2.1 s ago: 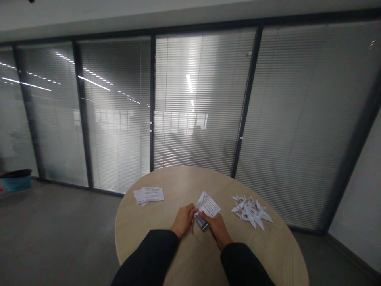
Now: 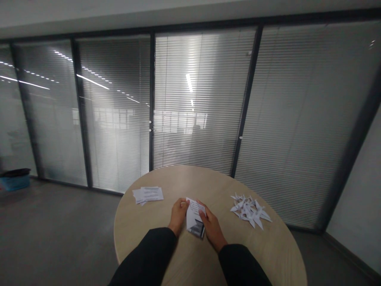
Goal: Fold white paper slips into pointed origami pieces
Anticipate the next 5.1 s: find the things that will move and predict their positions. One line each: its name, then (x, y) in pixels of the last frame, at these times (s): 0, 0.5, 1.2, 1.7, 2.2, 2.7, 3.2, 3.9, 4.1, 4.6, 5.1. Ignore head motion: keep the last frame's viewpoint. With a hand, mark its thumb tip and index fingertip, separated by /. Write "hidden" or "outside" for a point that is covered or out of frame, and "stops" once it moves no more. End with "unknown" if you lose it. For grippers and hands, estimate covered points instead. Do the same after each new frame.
right hand: (199, 209)/(197, 201) (196, 213)/(192, 205) (198, 219)/(188, 213) (199, 207)/(194, 205) (194, 213)/(196, 220) (197, 211)/(197, 217) (195, 212)/(195, 217) (194, 215)/(194, 217) (194, 215)/(194, 217) (193, 215)/(191, 217) (190, 222)/(190, 225)

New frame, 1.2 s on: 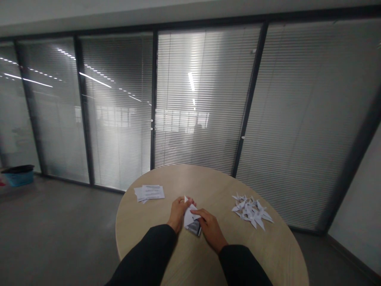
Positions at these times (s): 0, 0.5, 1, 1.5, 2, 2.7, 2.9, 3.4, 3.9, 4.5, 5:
left hand: (193, 199)/(191, 200) (195, 201)/(190, 199) (198, 204)/(194, 199) (199, 208)/(195, 203) (199, 206)/(195, 202) (199, 206)/(196, 201) (199, 206)/(196, 201) (201, 207)/(197, 202) (200, 204)/(197, 203) (195, 197)/(195, 201) (192, 195)/(193, 201)
right hand: (199, 219)/(190, 212) (201, 206)/(196, 204) (196, 212)/(197, 220) (198, 210)/(198, 216) (197, 211)/(197, 216) (196, 214)/(195, 216) (196, 214)/(195, 216) (195, 214)/(193, 216) (192, 221)/(192, 224) (192, 222)/(192, 225) (191, 223)/(192, 227)

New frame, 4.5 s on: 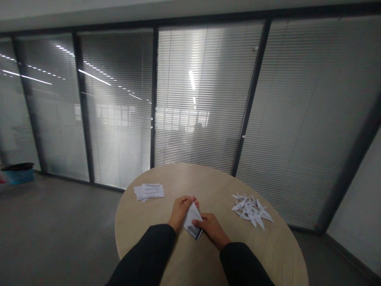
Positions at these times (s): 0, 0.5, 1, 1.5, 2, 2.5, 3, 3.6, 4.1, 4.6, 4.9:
folded white printed paper slip: (193, 220) (193, 221) (192, 221) (192, 221) (192, 220) (194, 220) (193, 219) (194, 220) (192, 216) (190, 213) (184, 207)
left hand: (195, 197)/(195, 200) (192, 195)/(193, 200) (193, 195)/(192, 201) (198, 202)/(196, 206) (199, 203)/(196, 207) (199, 205)/(195, 209) (198, 206)/(191, 206) (200, 205)/(192, 207) (196, 201)/(190, 205) (193, 198)/(189, 204) (184, 192)/(182, 199)
right hand: (192, 221)/(192, 224) (191, 223)/(192, 227) (191, 223)/(190, 226) (191, 222)/(191, 225) (191, 222)/(192, 225) (192, 220)/(192, 223) (197, 211)/(195, 215) (197, 210)/(198, 217) stops

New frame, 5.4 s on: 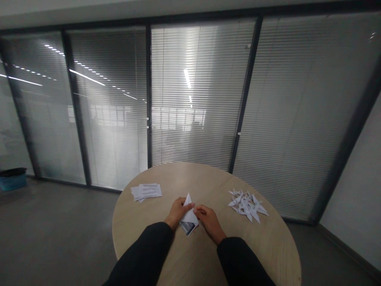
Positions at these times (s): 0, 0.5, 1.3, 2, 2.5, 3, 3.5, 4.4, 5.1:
folded white printed paper slip: (189, 217) (191, 218) (190, 215) (192, 205) (198, 215) (200, 224) (200, 224) (196, 219) (196, 218)
left hand: (195, 204)/(191, 207) (197, 206)/(193, 209) (193, 202)/(191, 205) (197, 207)/(196, 206) (202, 221)/(200, 218) (203, 231)/(202, 227) (204, 222)/(202, 225) (199, 208)/(195, 216) (198, 205)/(194, 213)
right hand: (193, 209)/(193, 213) (195, 208)/(194, 213) (194, 208)/(195, 214) (200, 204)/(201, 213) (199, 204)/(200, 210) (205, 202)/(203, 204) (204, 201)/(204, 208) (198, 204)/(198, 210) (199, 204)/(198, 213)

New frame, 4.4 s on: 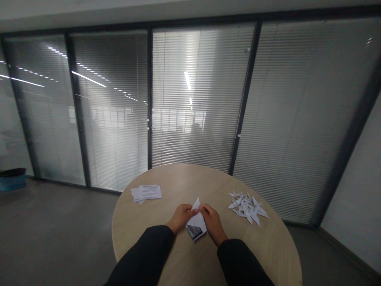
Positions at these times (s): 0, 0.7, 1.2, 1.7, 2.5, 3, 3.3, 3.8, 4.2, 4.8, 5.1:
folded white printed paper slip: (196, 222) (197, 221) (193, 213) (197, 211) (199, 221) (195, 217) (189, 213) (189, 209) (188, 205) (190, 201) (190, 200)
left hand: (200, 210)/(196, 218) (199, 207)/(194, 215) (194, 202)/(192, 209) (196, 210)/(191, 190) (198, 214)/(202, 209) (192, 206)/(191, 212) (191, 204)/(191, 206) (186, 201)/(190, 201) stops
right hand: (199, 206)/(198, 212) (200, 206)/(198, 216) (198, 207)/(201, 219) (202, 203)/(202, 215) (200, 204)/(200, 218) (200, 205)/(199, 200) (196, 216)/(188, 203) (200, 220)/(185, 209) (195, 215)/(188, 211) (190, 217)/(190, 209) (191, 214)/(189, 212)

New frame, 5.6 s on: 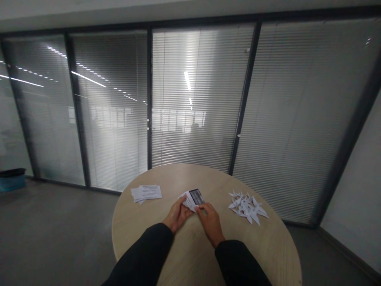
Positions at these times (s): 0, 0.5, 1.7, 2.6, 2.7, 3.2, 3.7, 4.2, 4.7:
folded white printed paper slip: (192, 199) (192, 198) (196, 204) (197, 206) (197, 206) (196, 206) (195, 207) stops
left hand: (188, 197)/(192, 197) (188, 200)/(191, 197) (196, 204)/(197, 200) (195, 203)/(194, 200) (193, 201)/(193, 200) (189, 198)/(191, 198) (186, 195)/(187, 197) (186, 196)/(186, 197) (183, 193)/(184, 198)
right hand: (197, 206)/(196, 210) (194, 210)/(192, 210) (195, 208)/(196, 206) (194, 212)/(194, 213) (194, 212)/(194, 214) (194, 212)/(193, 211) stops

